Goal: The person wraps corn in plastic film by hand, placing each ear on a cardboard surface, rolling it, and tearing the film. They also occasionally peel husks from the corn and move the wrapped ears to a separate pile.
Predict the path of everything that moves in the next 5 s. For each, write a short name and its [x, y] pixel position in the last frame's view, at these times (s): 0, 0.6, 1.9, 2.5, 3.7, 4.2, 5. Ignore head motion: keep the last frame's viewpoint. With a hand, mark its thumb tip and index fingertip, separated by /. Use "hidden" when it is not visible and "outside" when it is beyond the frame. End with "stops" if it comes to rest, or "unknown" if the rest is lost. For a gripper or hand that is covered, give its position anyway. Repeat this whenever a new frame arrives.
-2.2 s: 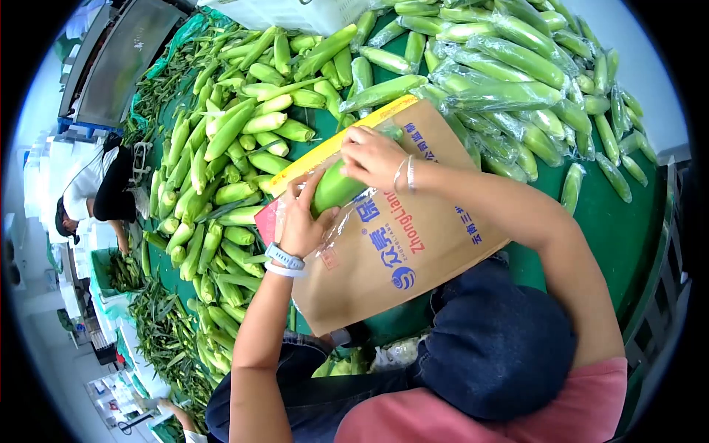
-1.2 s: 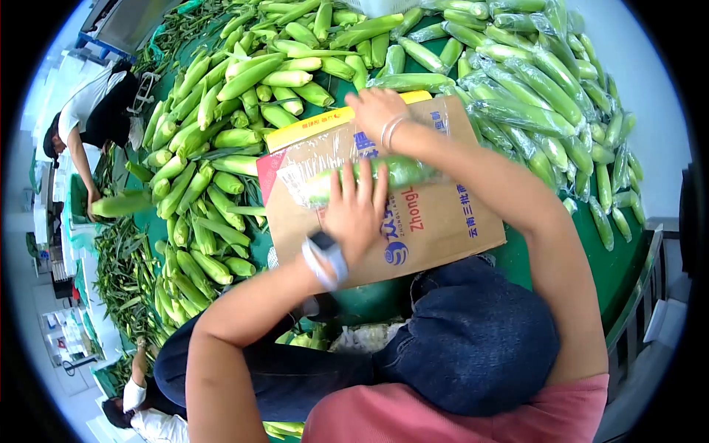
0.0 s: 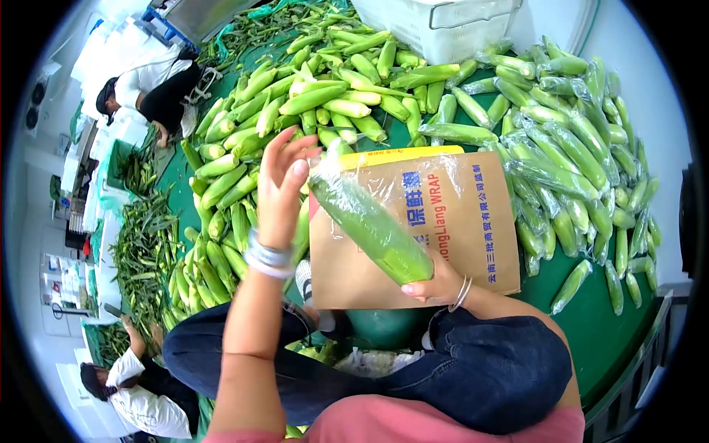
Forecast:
ear of corn: [371, 225] [370, 267] [657, 188] stops
ear of corn: [301, 233] hidden [302, 215] [408, 161] [402, 253] [418, 262] [365, 237]
left hand: [302, 158]/[295, 127] [340, 236]/[343, 236] [311, 231]/[296, 224] [381, 185]/[381, 148] [416, 285]/[419, 250] [404, 275]/[423, 245] [343, 195]/[337, 190]
right hand: [403, 289]/[392, 267] [420, 305]/[421, 265] [504, 184]/[512, 180] [499, 211]/[493, 213] [407, 214]/[406, 200] [434, 168]/[438, 158] [401, 274]/[398, 252]

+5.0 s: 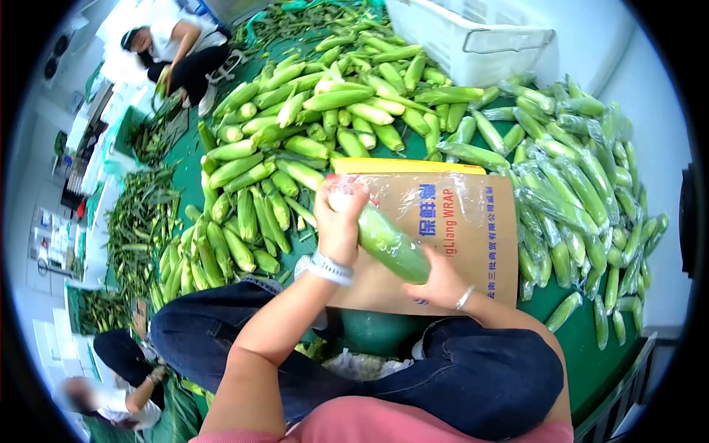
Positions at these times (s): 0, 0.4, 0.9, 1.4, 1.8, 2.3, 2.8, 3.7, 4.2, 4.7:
ear of corn: [385, 238] [456, 261] [551, 205] hidden hidden hidden hidden hidden hidden hidden
ear of corn: [301, 174] [301, 174] [301, 174] [324, 124] [447, 195] [437, 198] [433, 252] [350, 275] [429, 210] [654, 190]
left hand: [370, 195]/[364, 189] [430, 237]/[445, 249] [320, 170]/[312, 184] [333, 143]/[337, 135] [412, 214]/[424, 179] [349, 227]/[347, 223] [423, 295]/[434, 259] [326, 267]/[361, 282] [388, 174]/[393, 182] [374, 129]/[361, 136]
right hand: [411, 279]/[410, 258] [500, 256]/[500, 237] [597, 199]/[605, 184] [470, 221]/[490, 221] [530, 181]/[523, 178] [429, 208]/[431, 178] [426, 224]/[426, 206] [426, 234]/[427, 221] [465, 238]/[475, 214] [642, 222]/[653, 221]

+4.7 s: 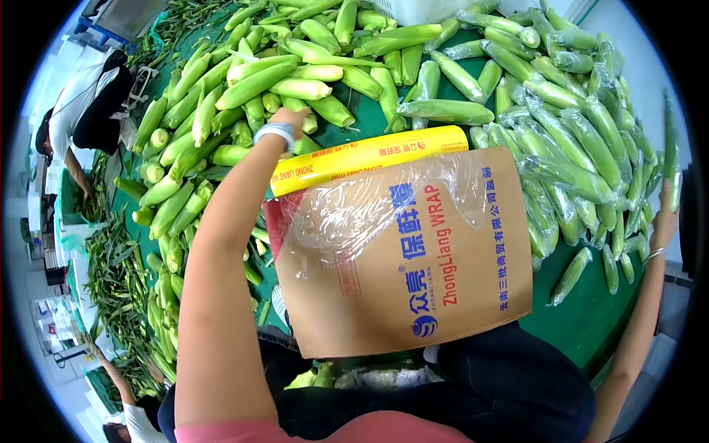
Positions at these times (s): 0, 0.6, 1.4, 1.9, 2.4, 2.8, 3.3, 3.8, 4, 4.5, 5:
ear of corn: [301, 140] [276, 103] [370, 211] [369, 209] [368, 211] [367, 215] [366, 216] [365, 220] [378, 243] [419, 299] [414, 185]
left hand: [309, 110]/[296, 123] [279, 94]/[286, 95] [360, 282]/[346, 271] [322, 275]/[314, 271] [313, 280]/[310, 274] [315, 287]/[306, 272] [311, 289]/[306, 281] [309, 297]/[303, 289] [300, 300]/[298, 299] [400, 309]/[395, 305] [432, 227]/[422, 169]
right hand: [658, 187]/[667, 184] [466, 215]/[488, 211] [402, 231]/[386, 186] [403, 231]/[386, 192] [405, 233]/[387, 193] [406, 235]/[382, 198] [409, 238]/[383, 198] [404, 245]/[380, 205] [409, 268]/[391, 233] [415, 313]/[407, 283] [437, 157]/[430, 140]

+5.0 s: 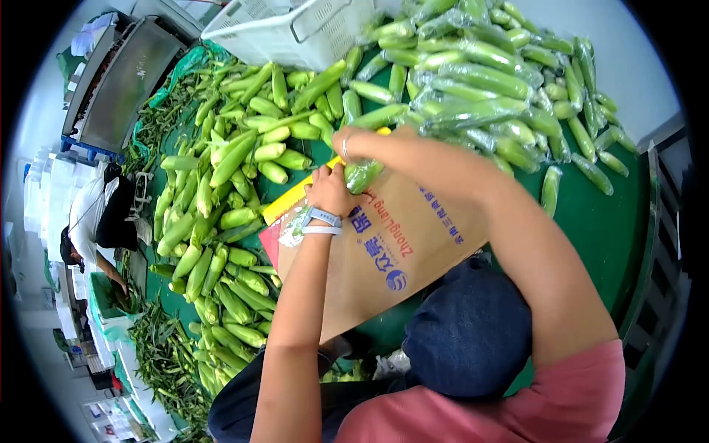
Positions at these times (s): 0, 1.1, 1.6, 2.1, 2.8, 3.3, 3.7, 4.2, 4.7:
ear of corn: [349, 183] [336, 250] [528, 198] [445, 123] hidden hidden hidden hidden hidden
ear of corn: [236, 217] [236, 217] [236, 217] [229, 219] [259, 180] [278, 245] [225, 321] [155, 317] [132, 367]
left hand: [365, 202]/[340, 168] [295, 227]/[280, 225] [434, 224]/[462, 254] [247, 210]/[249, 215] [253, 181]/[251, 179] [238, 178]/[262, 180] [189, 291]/[204, 275] [107, 285]/[127, 278] [118, 308]/[148, 290]
right hand: [352, 157]/[346, 148] [380, 274]/[380, 262] [515, 189]/[521, 175] [475, 96]/[471, 91] [394, 183]/[412, 178] [301, 211]/[302, 188] [319, 217]/[316, 208] [209, 398]/[169, 362] [137, 356]/[134, 340]

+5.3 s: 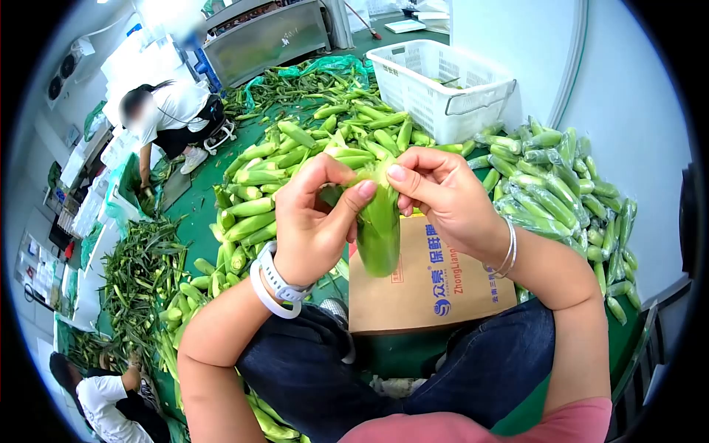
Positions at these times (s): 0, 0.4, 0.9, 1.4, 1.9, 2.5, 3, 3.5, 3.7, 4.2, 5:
ear of corn: [377, 219] [406, 180] [412, 164] [387, 123] [370, 125] [330, 120] [396, 131] [422, 120] [432, 112] [441, 126] [388, 187]
left hand: [370, 185]/[353, 190] [366, 236]/[351, 229] [338, 260]/[303, 262] [347, 142]/[329, 123] [306, 138]/[327, 134] [292, 152]/[308, 142] [320, 140]/[330, 150] [380, 154]/[365, 127] [398, 138]/[399, 126] [407, 147]/[415, 158] [380, 144]/[376, 164]
right hand: [393, 171]/[392, 186] [420, 150]/[420, 163] [469, 108]/[465, 121] [420, 131]/[424, 144] [441, 121]/[430, 117] [442, 85]/[414, 79] [508, 96]/[482, 91] [498, 81]/[498, 89] [497, 77]/[504, 87] [489, 95]/[493, 98] [391, 149]/[396, 155]

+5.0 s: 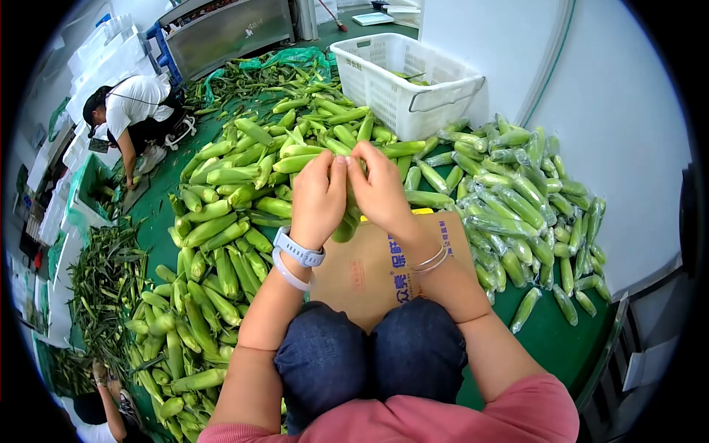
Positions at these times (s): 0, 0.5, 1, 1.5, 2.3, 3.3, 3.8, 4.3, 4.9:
ear of corn: [347, 210] [345, 235] hidden hidden hidden hidden hidden hidden hidden
ear of corn: [427, 199] [427, 199] [427, 199] [387, 201] [407, 221] [388, 294] [381, 242] [386, 307] [375, 217]
yellow roll of plastic film: [419, 212] [419, 212] [419, 212] [419, 212] [419, 212] [419, 212] [370, 210] [380, 210] [390, 200]
left hand: [339, 154]/[333, 175] [325, 191]/[325, 203] [311, 232]/[300, 228] [375, 212]/[378, 198] [385, 243]/[394, 219] [353, 310]/[344, 309] [386, 281]/[379, 238] [332, 329]/[354, 331] [357, 216]/[349, 207]
right hand: [350, 158]/[356, 164] [351, 216]/[358, 211] [434, 130]/[436, 129] [432, 230]/[441, 215] [426, 219]/[419, 213] [391, 312]/[385, 287] [361, 211]/[357, 197] [384, 225]/[381, 219] [374, 272]/[370, 256]

